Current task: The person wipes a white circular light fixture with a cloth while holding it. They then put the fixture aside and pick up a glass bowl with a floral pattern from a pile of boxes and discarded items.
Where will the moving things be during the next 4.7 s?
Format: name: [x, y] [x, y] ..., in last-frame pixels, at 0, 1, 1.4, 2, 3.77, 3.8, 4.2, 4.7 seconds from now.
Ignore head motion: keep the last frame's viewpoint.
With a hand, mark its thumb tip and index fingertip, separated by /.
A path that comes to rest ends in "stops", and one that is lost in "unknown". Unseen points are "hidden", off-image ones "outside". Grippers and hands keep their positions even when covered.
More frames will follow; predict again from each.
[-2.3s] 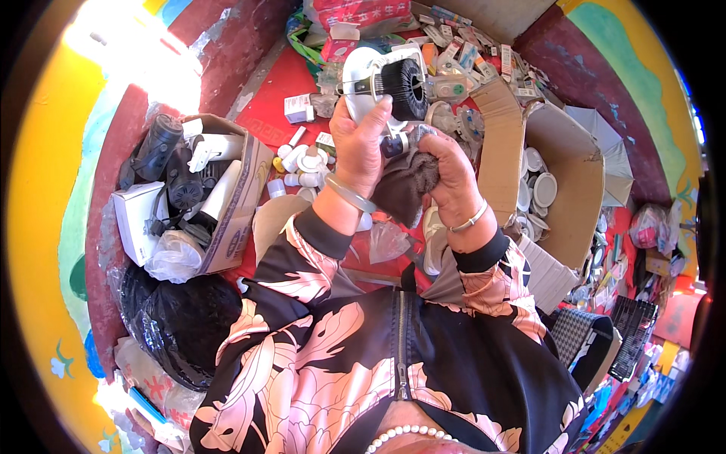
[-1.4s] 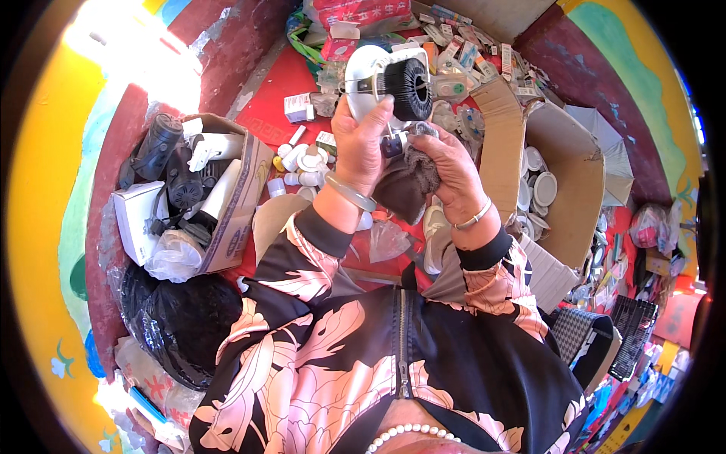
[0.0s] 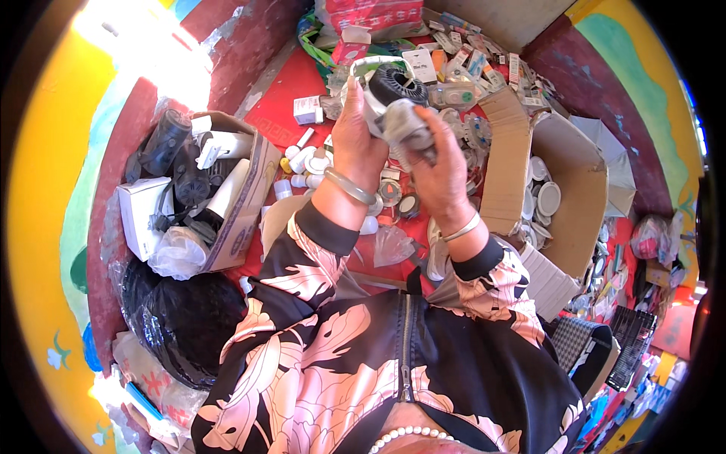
white circular light fixture with driver box: [386, 91] [433, 142] [422, 140] [405, 143] [416, 111] [414, 107] [408, 99] [415, 120]
gray-brown cloth: [406, 128] [457, 116] [482, 131] [427, 123] [508, 154] [513, 152] [446, 129] [454, 162]
left hand: [353, 82]/[378, 76] [426, 116]/[435, 115] [405, 106]/[415, 104] [389, 104]/[406, 105] [391, 93]/[408, 81] [388, 93]/[407, 80] [401, 99]/[410, 88] [397, 99]/[413, 93]
right hand: [405, 147]/[418, 109] [447, 123]/[454, 100] [511, 103]/[498, 96] [441, 140]/[438, 107] [551, 124]/[539, 107] [546, 124]/[536, 108] [446, 130]/[456, 108] [463, 110]/[452, 109]

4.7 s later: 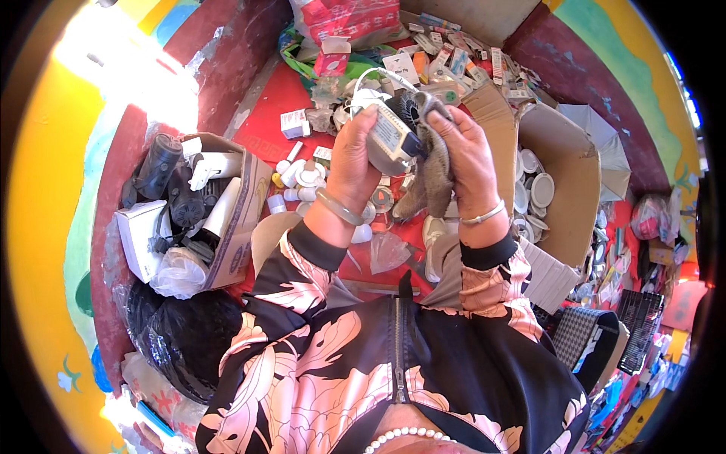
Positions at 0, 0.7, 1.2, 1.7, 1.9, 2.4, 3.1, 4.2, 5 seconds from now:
white circular light fixture with driver box: [389, 127] [389, 137] [381, 136] [378, 124] [376, 120] [373, 120] [372, 125] [376, 133] [380, 119]
gray-brown cloth: [431, 165] [428, 156] [434, 172] [433, 181] [430, 182] [429, 183] [425, 191] [411, 172] [398, 170]
left hand: [368, 108]/[385, 101] [362, 110]/[385, 105] [356, 106]/[377, 101] [358, 108]/[375, 100] [359, 107]/[378, 100] [359, 108]/[375, 99] [352, 106]/[367, 98] [352, 106]/[370, 102] [351, 104]/[376, 93]
right hand: [435, 112]/[425, 112] [418, 132]/[416, 120] [421, 136]/[412, 140] [410, 153]/[405, 151] [411, 154]/[404, 153] [408, 153]/[403, 149] [422, 147]/[408, 141] [403, 154]/[401, 144] [393, 165]/[385, 140]

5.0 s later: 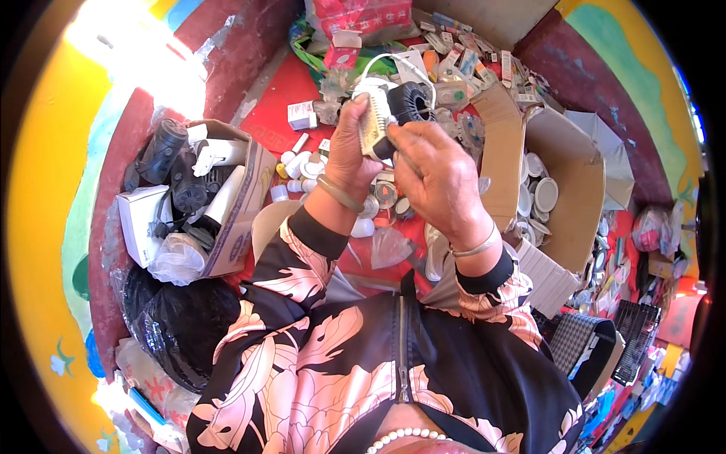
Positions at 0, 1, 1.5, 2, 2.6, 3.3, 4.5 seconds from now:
white circular light fixture with driver box: [391, 111] [406, 116] [414, 125] [416, 126] [392, 114] [405, 113] [398, 120]
gray-brown cloth: [408, 161] [451, 166] [444, 178] [460, 193] [444, 190] [425, 186] [427, 190]
left hand: [363, 94]/[389, 85] [415, 142]/[415, 116] [426, 153]/[422, 129] [415, 134]/[420, 119] [365, 95]/[397, 93] [389, 106]/[398, 106] [392, 100]/[397, 106]
right hand: [403, 156]/[397, 131] [463, 144]/[452, 125] [456, 142]/[440, 133] [472, 146]/[454, 143] [384, 167]/[413, 130] [432, 130]/[420, 116] [452, 122]/[428, 130]

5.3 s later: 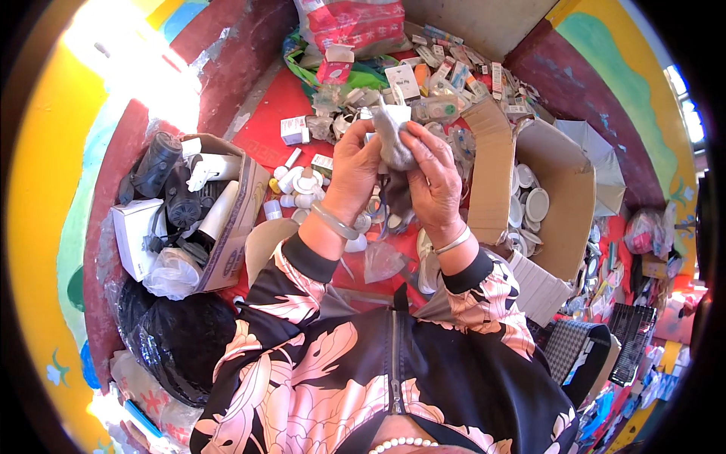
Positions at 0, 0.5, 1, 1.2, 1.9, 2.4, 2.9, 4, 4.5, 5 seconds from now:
white circular light fixture with driver box: [385, 123] [395, 129] [366, 109] [373, 111] [411, 156] [415, 159] [399, 153] [381, 140] stops
gray-brown cloth: [395, 159] [454, 152] [435, 159] [429, 157] [435, 185] [440, 186] [451, 150] [406, 166] [383, 164] [393, 150]
left hand: [384, 130]/[385, 125] [409, 149]/[397, 136] [402, 156]/[394, 133] [404, 161]/[401, 138] [420, 172]/[414, 157] [421, 173]/[413, 163] [397, 139]/[403, 146] [372, 129]/[378, 121] [364, 125]/[382, 125] [356, 123]/[375, 120]
right hand: [413, 169]/[403, 139] [471, 137]/[472, 118] [465, 134]/[441, 126] [443, 140]/[427, 132] [444, 147]/[439, 136] [453, 140]/[447, 140] [458, 136]/[457, 126] [416, 160]/[416, 145] [391, 171]/[383, 155] [399, 169]/[390, 156]

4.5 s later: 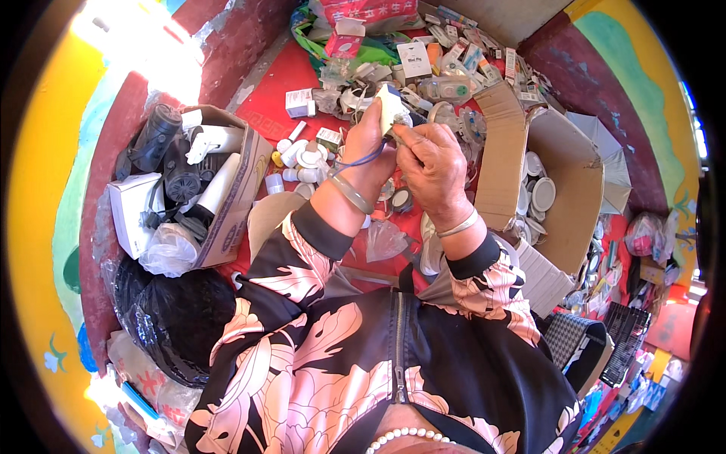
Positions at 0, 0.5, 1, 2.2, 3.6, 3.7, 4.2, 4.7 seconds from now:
white circular light fixture with driver box: [395, 113] [392, 112] [377, 119] [402, 87] [416, 103] [401, 100] [402, 102] [405, 134]
gray-brown cloth: [398, 138] [409, 125] [394, 131] [424, 142] [432, 178] [440, 175] [416, 176] [416, 193]
left hand: [378, 98]/[397, 99] [370, 95]/[389, 93] [383, 107]/[386, 111] [323, 74]/[343, 75] [367, 81]/[386, 76] [351, 73]/[369, 69] [354, 76]/[372, 71] [366, 73]/[385, 83]
right hand: [406, 147]/[398, 129] [414, 145]/[406, 131] [405, 144]/[404, 129] [419, 145]/[436, 119] [426, 144]/[419, 135] [458, 145]/[449, 136] [418, 142]/[431, 139] [420, 134]/[415, 136]

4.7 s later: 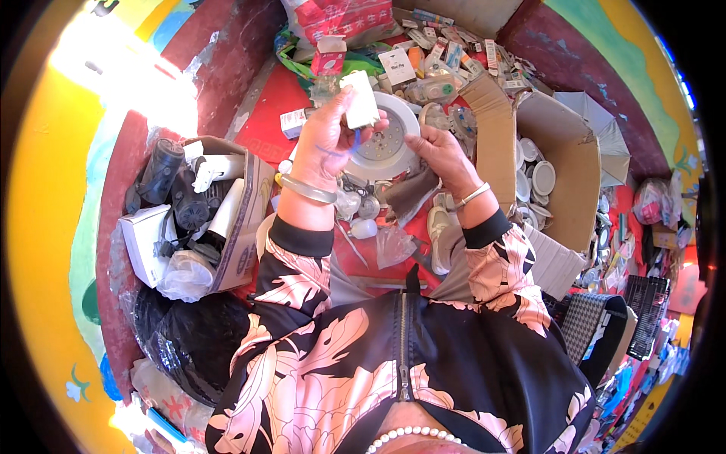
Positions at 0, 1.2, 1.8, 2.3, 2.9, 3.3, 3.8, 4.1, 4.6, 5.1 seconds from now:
white circular light fixture with driver box: [380, 136] [584, 146] [510, 204] [507, 197] [525, 219] stops
gray-brown cloth: [411, 193] [566, 195] [525, 231] [522, 230] [522, 238] [562, 157] [446, 172] [408, 253] [457, 177] [463, 175]
left hand: [345, 88]/[365, 94] [379, 113]/[385, 114] [397, 135]/[396, 137] [408, 143]/[406, 142] [403, 140]/[399, 138] [370, 118]/[361, 126] [340, 117]/[335, 119] [385, 120]/[380, 127] [449, 133]/[445, 132] [453, 145]/[447, 141]
right hand: [406, 137]/[402, 139] [585, 163]/[578, 159] [515, 211]/[515, 214] [511, 205]/[511, 209] [515, 211]/[519, 216] [566, 161]/[557, 143] [462, 161]/[446, 155] [412, 232]/[403, 229] [455, 210]/[447, 199] [462, 204]/[453, 192]

